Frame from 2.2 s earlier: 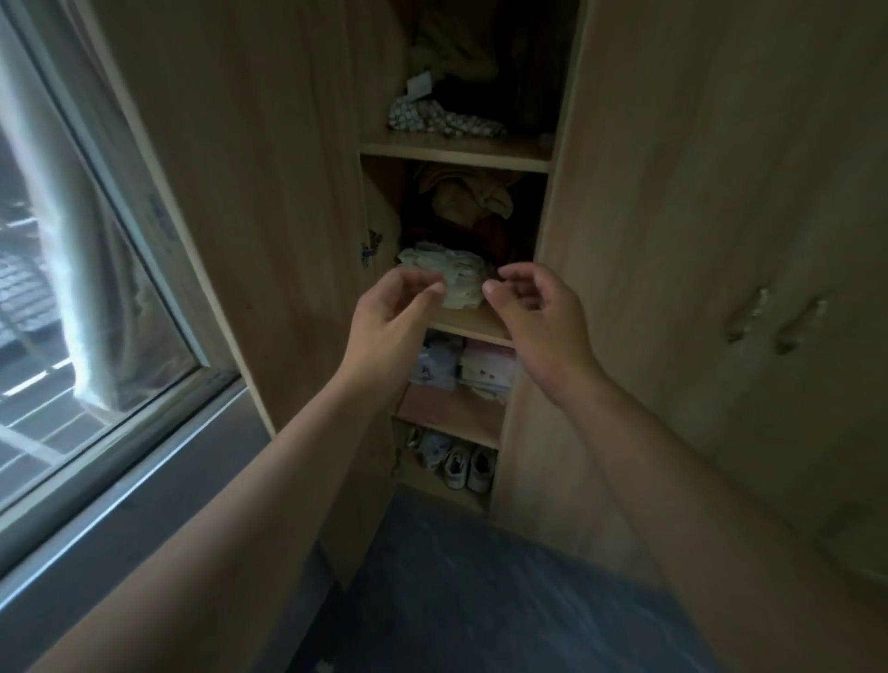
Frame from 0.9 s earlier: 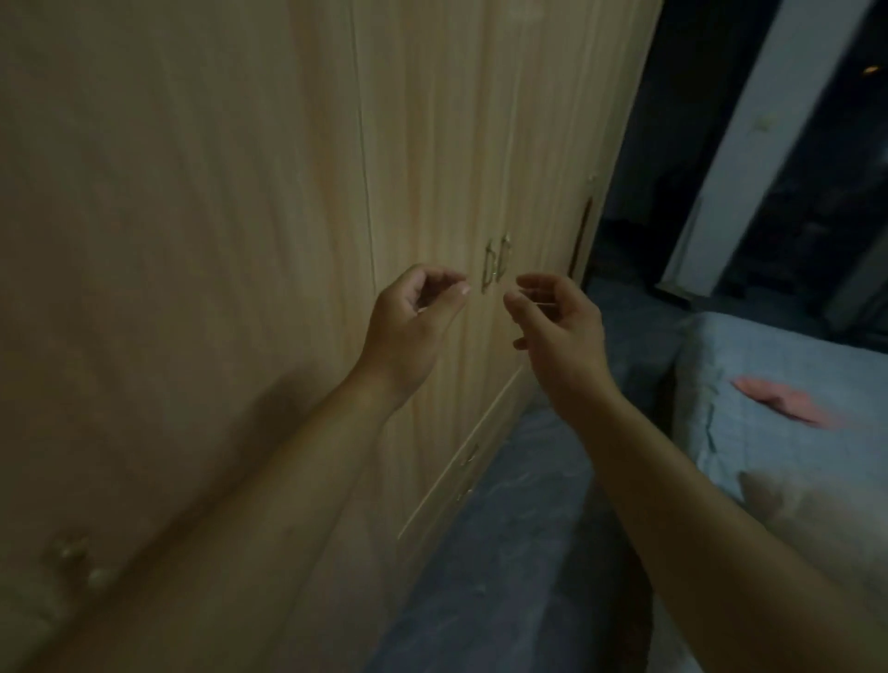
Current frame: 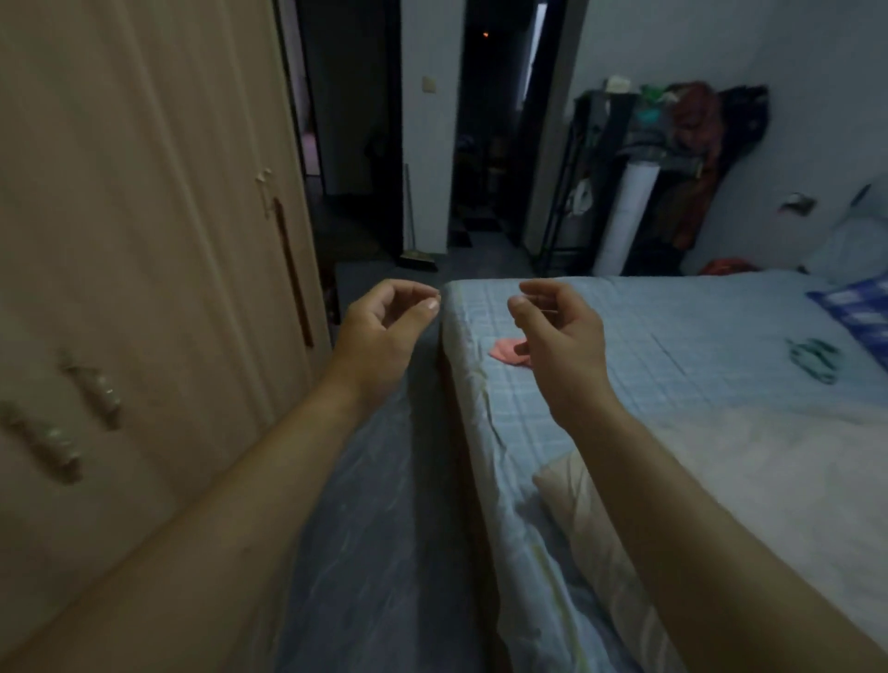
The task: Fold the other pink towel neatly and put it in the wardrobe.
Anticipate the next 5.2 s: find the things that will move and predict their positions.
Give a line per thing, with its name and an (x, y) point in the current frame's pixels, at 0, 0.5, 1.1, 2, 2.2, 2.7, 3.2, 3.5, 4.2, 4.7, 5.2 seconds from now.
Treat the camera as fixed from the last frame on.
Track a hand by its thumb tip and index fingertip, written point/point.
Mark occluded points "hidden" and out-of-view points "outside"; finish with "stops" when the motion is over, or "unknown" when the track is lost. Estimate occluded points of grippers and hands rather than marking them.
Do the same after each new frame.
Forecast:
pink square towel: (513, 352) (513, 352) (513, 352) (513, 352) (513, 352) (531, 351) (534, 351) (539, 331) (557, 288) (566, 279) (573, 281)
left hand: (428, 306)/(434, 301) (455, 237)/(459, 236) (496, 237)/(499, 235) (525, 250)/(528, 250) (519, 283)/(522, 278) (492, 346)/(500, 347) (508, 337)/(506, 337) (527, 316)/(524, 313) (570, 260)/(565, 263) (567, 254)/(566, 252) (570, 260)/(575, 255)
right hand: (514, 299)/(519, 287) (511, 242)/(516, 236) (529, 244)/(532, 240) (546, 261)/(550, 261) (544, 287)/(546, 285) (522, 345)/(523, 345) (521, 347)/(521, 346) (527, 320)/(531, 321) (579, 273)/(575, 267) (591, 238)/(589, 255) (600, 259)/(595, 264)

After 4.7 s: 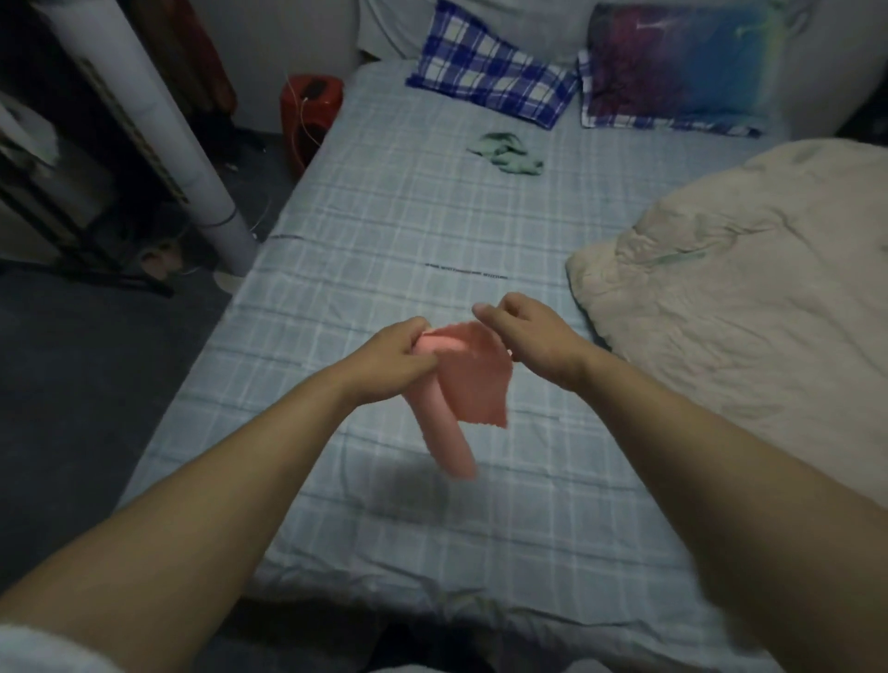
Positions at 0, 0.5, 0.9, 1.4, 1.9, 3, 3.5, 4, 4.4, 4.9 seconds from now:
pink square towel: (458, 384) (429, 358) (440, 336) (461, 298) (448, 420) (441, 462) (441, 460) (447, 465) (459, 465) (476, 467)
left hand: (436, 358)/(428, 357) (411, 344)/(410, 329) (379, 298)/(389, 300) (388, 292)/(402, 294) (376, 457)/(393, 453) (364, 513)/(353, 505) (373, 514)/(379, 500) (398, 405)/(386, 410) (424, 382)/(420, 389) (492, 396)/(491, 392)
right hand: (473, 303)/(497, 330) (471, 301)/(467, 315) (509, 289)/(498, 292) (535, 304)/(522, 296) (516, 471)/(501, 464) (463, 525)/(470, 521) (372, 488)/(378, 502) (398, 496)/(397, 498) (437, 498)/(437, 495) (496, 516)/(497, 523)

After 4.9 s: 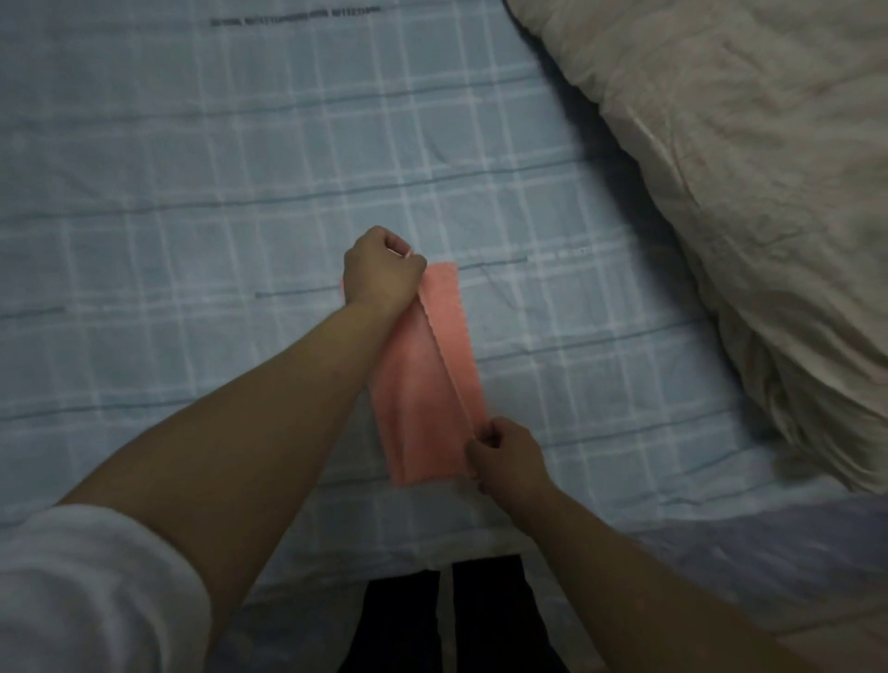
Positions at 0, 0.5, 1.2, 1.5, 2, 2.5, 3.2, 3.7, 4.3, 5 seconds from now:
pink square towel: (423, 372) (430, 377) (420, 373) (419, 378) (422, 379) (429, 403) (426, 402) (422, 366) (413, 341) (418, 360)
left hand: (413, 261)/(409, 255) (421, 283)/(432, 269) (415, 450)/(414, 437) (389, 465)/(381, 442) (393, 463)/(375, 451) (398, 499)/(394, 487) (380, 489)/(393, 452) (367, 352)/(361, 362) (404, 352)/(404, 349) (390, 363)/(384, 346)
right hand: (468, 446)/(471, 452) (494, 454)/(498, 456) (453, 432)/(457, 431) (461, 435)/(465, 428) (473, 436)/(492, 427) (487, 464)/(506, 456) (503, 449)/(478, 443) (465, 334)/(477, 353) (422, 347)/(412, 346) (448, 363)/(440, 346)

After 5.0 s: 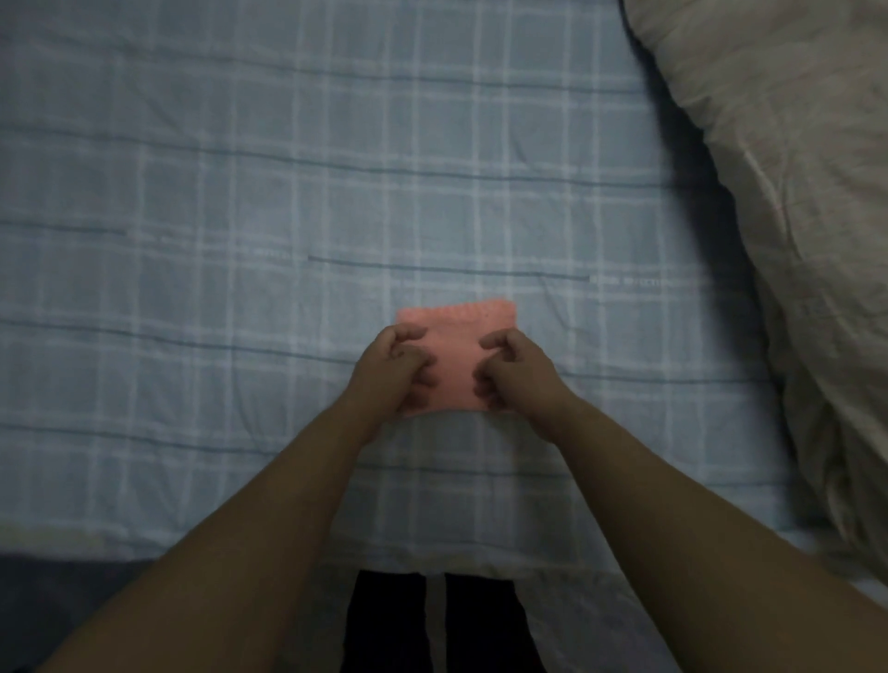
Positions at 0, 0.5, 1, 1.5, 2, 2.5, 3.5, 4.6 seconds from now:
pink square towel: (457, 358) (459, 356) (465, 367) (800, 397) hidden hidden hidden hidden
left hand: (427, 355)/(425, 337) (410, 370)/(383, 349) (432, 351)/(424, 358) unknown
right hand: (486, 369)/(482, 349) (501, 375)/(526, 360) (496, 370)/(502, 367) outside unknown

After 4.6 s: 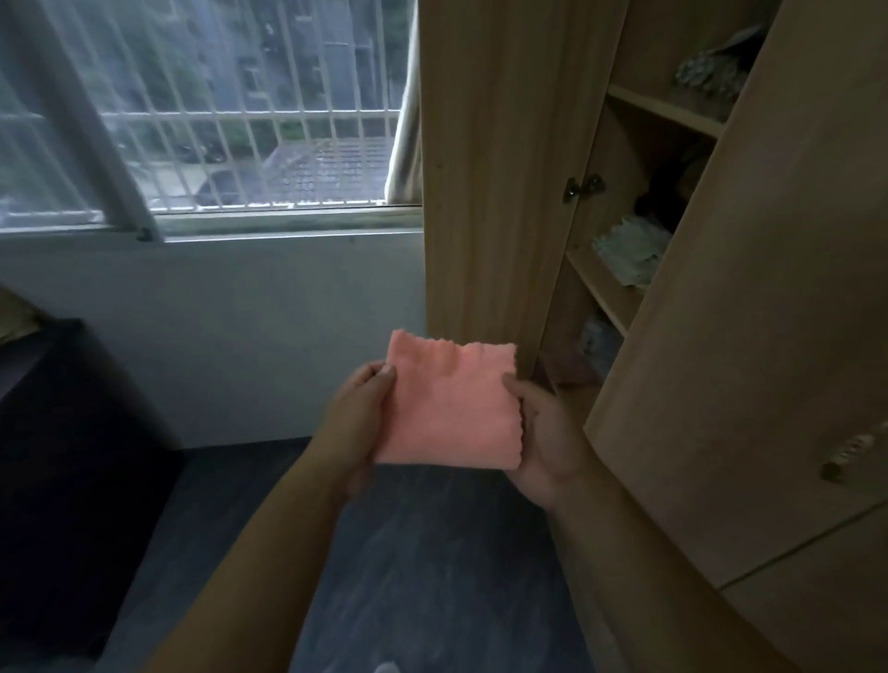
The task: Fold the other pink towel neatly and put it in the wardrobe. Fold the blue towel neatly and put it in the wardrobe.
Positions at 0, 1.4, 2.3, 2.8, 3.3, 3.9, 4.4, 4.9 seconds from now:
pink square towel: (450, 404) (522, 338) (562, 399) (570, 393) (578, 387) (578, 387) (578, 387) hidden
left hand: (391, 368)/(412, 372) (513, 309)/(517, 312) unknown
right hand: (501, 377)/(481, 365) (537, 348)/(546, 343) (570, 402)/(581, 406) unknown

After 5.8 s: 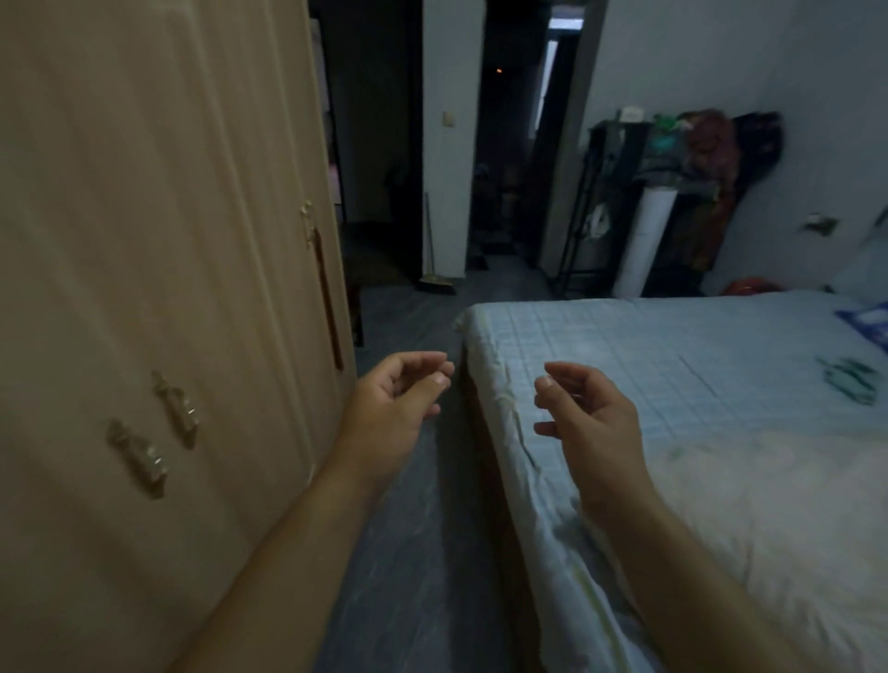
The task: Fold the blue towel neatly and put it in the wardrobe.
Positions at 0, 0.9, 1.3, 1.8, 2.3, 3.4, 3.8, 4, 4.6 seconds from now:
left hand: (437, 377)/(443, 359) (560, 254)/(568, 243) (520, 195)/(525, 187) (497, 183)/(501, 177) (490, 168)/(494, 163) (519, 155)/(523, 152) (555, 148)/(558, 144) (575, 150)/(578, 146) (645, 163)/(649, 160)
right hand: (542, 379)/(545, 368) (603, 256)/(612, 251) (556, 204)/(564, 198) (527, 185)/(533, 182) (513, 170)/(517, 168) (539, 160)/(545, 158) (575, 157)/(579, 153) (592, 156)/(597, 153) (650, 173)/(654, 171)

